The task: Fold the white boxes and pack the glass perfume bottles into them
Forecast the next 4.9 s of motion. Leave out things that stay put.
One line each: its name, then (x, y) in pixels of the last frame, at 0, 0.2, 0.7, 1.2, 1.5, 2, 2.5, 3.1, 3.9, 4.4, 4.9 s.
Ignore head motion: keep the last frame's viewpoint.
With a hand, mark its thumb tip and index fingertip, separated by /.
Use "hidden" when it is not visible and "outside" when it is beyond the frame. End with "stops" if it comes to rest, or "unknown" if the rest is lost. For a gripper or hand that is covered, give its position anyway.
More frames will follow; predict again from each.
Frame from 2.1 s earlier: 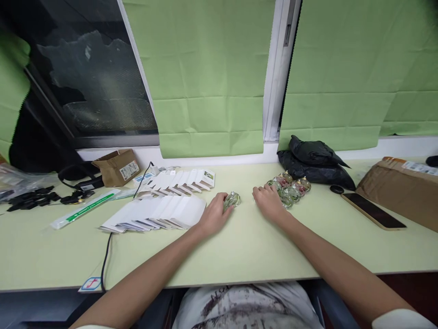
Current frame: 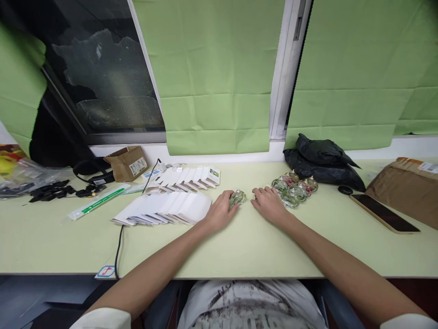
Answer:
right hand: (254, 198)/(255, 196) (254, 198)/(255, 195) (253, 199)/(254, 195) (253, 199)/(254, 194) (255, 192)/(255, 189) (270, 190)/(260, 182) (271, 192)/(262, 188) (247, 196)/(243, 187) (256, 189)/(250, 181) (272, 196)/(265, 195) (258, 185)/(258, 186)

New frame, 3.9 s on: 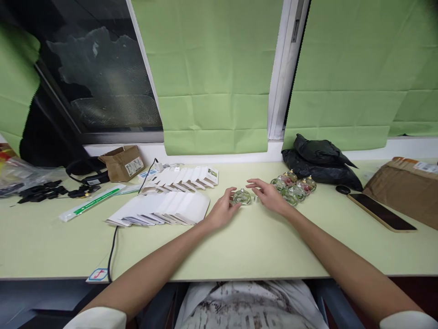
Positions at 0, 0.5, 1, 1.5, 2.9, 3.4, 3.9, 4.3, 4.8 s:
right hand: (255, 188)/(248, 181) (270, 196)/(264, 195) (257, 185)/(256, 186) (248, 191)/(241, 191) (245, 192)/(243, 195) (245, 192)/(243, 195) (245, 192)/(243, 196) (245, 193)/(243, 194) (253, 194)/(257, 193)

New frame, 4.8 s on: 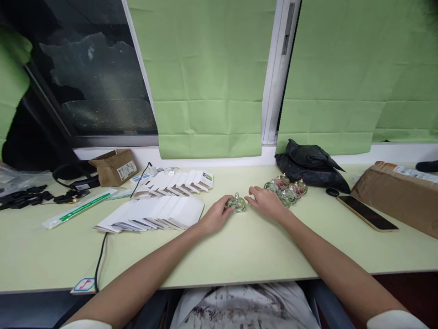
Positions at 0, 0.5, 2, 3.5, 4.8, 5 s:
round pale green glass perfume bottle: (237, 205) (236, 204) (236, 206) (258, 192) hidden hidden
small clear bottle cap: (248, 201) (246, 186) (237, 195) hidden hidden hidden
left hand: (234, 207)/(236, 201) (234, 207)/(235, 201) (235, 208)/(237, 202) (233, 209)/(234, 199) (207, 198)/(206, 194) (206, 198)/(205, 195)
right hand: (247, 197)/(251, 197) (248, 189)/(243, 184) (239, 198)/(236, 196) (262, 186)/(260, 185) (245, 195)/(242, 187) (244, 196)/(241, 189)

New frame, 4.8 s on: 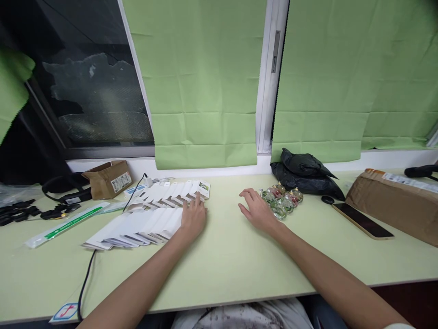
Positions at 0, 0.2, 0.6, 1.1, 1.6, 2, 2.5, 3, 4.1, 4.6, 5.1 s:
white perfume box with green picture: (202, 189) (203, 189) (210, 192) (231, 204) stops
left hand: (204, 209)/(203, 205) (203, 210)/(202, 206) (213, 212)/(214, 210) (221, 213)/(229, 205) (221, 216)/(228, 206) (221, 217)/(227, 206) (223, 216)/(228, 210) (222, 216)/(229, 208) (216, 217)/(226, 208) (227, 218)/(229, 210) (225, 215)/(229, 211)
right hand: (242, 205)/(239, 197) (241, 206)/(238, 199) (240, 208)/(237, 201) (243, 209)/(239, 201) (240, 212)/(237, 202) (240, 215)/(236, 206) (240, 213)/(235, 203) (240, 215)/(233, 204) (234, 222)/(234, 207) (239, 215)/(236, 216) (239, 213)/(236, 214)

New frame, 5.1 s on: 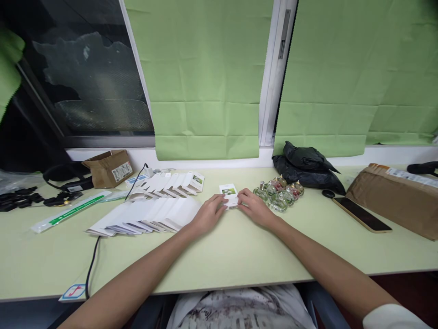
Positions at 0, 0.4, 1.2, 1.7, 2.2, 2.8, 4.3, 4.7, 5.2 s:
round pale green glass perfume bottle: (259, 193) (259, 193) (259, 193) (259, 193) (259, 193) (259, 193) (251, 194) (248, 196) (248, 181)
left hand: (226, 206)/(230, 202) (226, 205)/(229, 203) (225, 202)/(221, 192) (224, 198)/(220, 184) (224, 199)/(218, 191) (225, 200)/(220, 200) (223, 198)/(220, 188) (224, 199)/(224, 190) (223, 202)/(229, 201)
right hand: (240, 205)/(236, 205) (238, 203)/(235, 202) (241, 197)/(240, 187) (240, 198)/(238, 186) (239, 197)/(242, 186) (242, 195)/(237, 193) (254, 191)/(252, 182) (251, 194)/(250, 188) (256, 184)/(257, 177)

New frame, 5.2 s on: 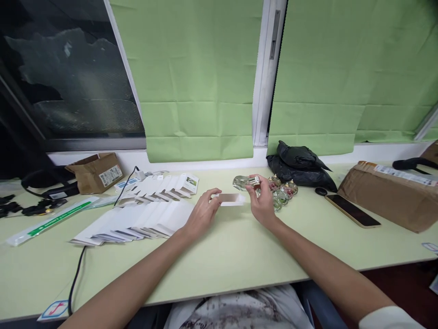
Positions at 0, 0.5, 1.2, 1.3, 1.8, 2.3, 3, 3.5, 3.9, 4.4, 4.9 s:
round pale green glass perfume bottle: (242, 183) (232, 190) (229, 195) (231, 193) (249, 193) (250, 195) (254, 193) stops
white perfume box with green picture: (230, 199) (227, 200) (225, 203) (226, 204) (216, 195) (218, 195) (222, 197) (230, 190) (234, 189) stops
left hand: (218, 205)/(224, 203) (220, 204)/(217, 191) (226, 208)/(224, 204) (225, 207)/(224, 201) (216, 199)/(208, 191) (217, 200)/(209, 188) (216, 198)/(211, 190) (217, 203)/(216, 193) (220, 210)/(222, 201) (224, 214)/(226, 205) (223, 215)/(226, 207)
right hand: (250, 185)/(251, 178) (241, 192)/(241, 183) (237, 198)/(236, 184) (241, 194)/(241, 181) (250, 189)/(251, 187) (254, 191)/(255, 187) (230, 206)/(233, 202) (240, 198)/(242, 187) (242, 197)/(240, 193) (242, 195)/(241, 192) (241, 200)/(242, 198)

